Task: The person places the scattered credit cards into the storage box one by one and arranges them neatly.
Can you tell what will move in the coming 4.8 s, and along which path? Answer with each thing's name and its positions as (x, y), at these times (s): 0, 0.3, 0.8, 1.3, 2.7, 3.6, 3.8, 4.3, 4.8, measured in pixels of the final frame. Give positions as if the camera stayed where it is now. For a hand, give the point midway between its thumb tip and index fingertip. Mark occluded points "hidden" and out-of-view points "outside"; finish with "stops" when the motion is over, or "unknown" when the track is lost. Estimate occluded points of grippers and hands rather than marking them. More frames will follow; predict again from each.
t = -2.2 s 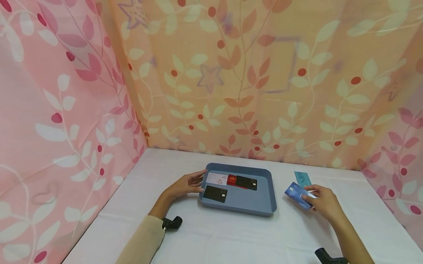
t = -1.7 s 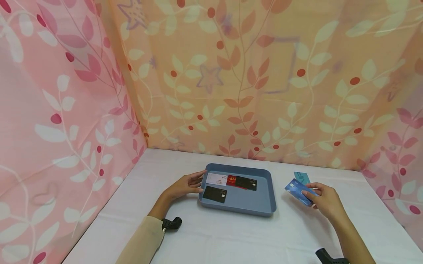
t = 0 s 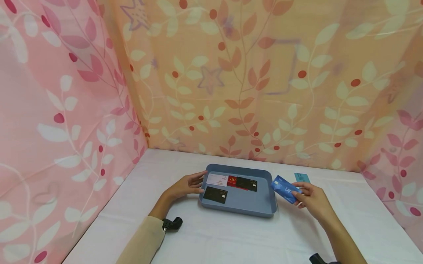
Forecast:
dark blue VIP card: (286, 189) (281, 190) (273, 193) (261, 194) (242, 199) (238, 198) stops
right hand: (293, 190) (288, 190) (278, 192) (267, 192) (245, 195) stops

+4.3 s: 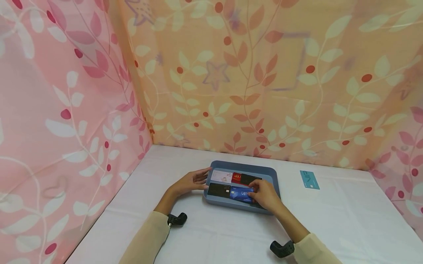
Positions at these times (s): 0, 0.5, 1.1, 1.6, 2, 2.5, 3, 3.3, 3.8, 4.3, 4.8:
right hand: (248, 191) (248, 192) (248, 192) (249, 192) (251, 187) (260, 177) (271, 169) (280, 166) (293, 164) (304, 165) (313, 170)

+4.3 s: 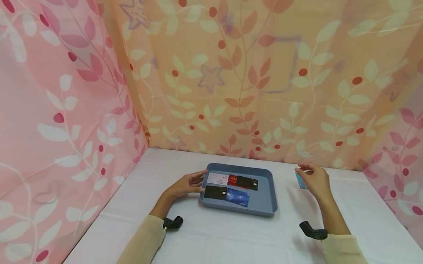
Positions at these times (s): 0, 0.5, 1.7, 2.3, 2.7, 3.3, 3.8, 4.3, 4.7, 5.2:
right hand: (298, 166) (307, 171) (310, 182) (309, 185) (310, 186) (309, 187) (309, 188) (309, 187) (309, 186) (311, 184)

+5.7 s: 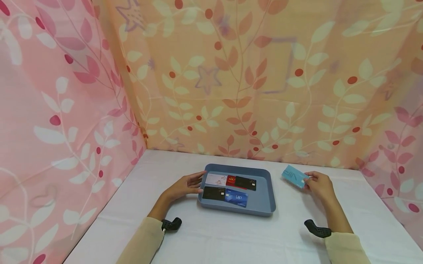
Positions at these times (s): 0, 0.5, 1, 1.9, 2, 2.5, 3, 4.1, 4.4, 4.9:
teal VIP card: (295, 176) (291, 172) (288, 168) (275, 168) (274, 169) (263, 175) (256, 180) (254, 186) (254, 190) (254, 195)
right hand: (306, 178) (302, 172) (299, 167) (285, 168) (283, 169) (272, 173) (265, 178) (260, 183) (258, 185) (257, 190)

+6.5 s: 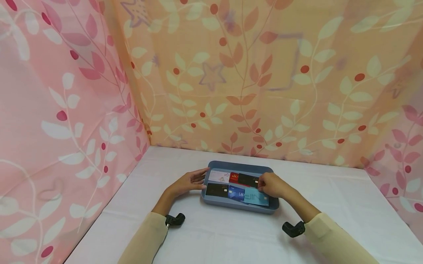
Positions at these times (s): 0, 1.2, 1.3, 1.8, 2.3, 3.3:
teal VIP card: (256, 197) (255, 198) (255, 198) (249, 202) hidden hidden
right hand: (259, 191) (259, 190) (256, 190) (241, 195) (237, 197) (236, 195)

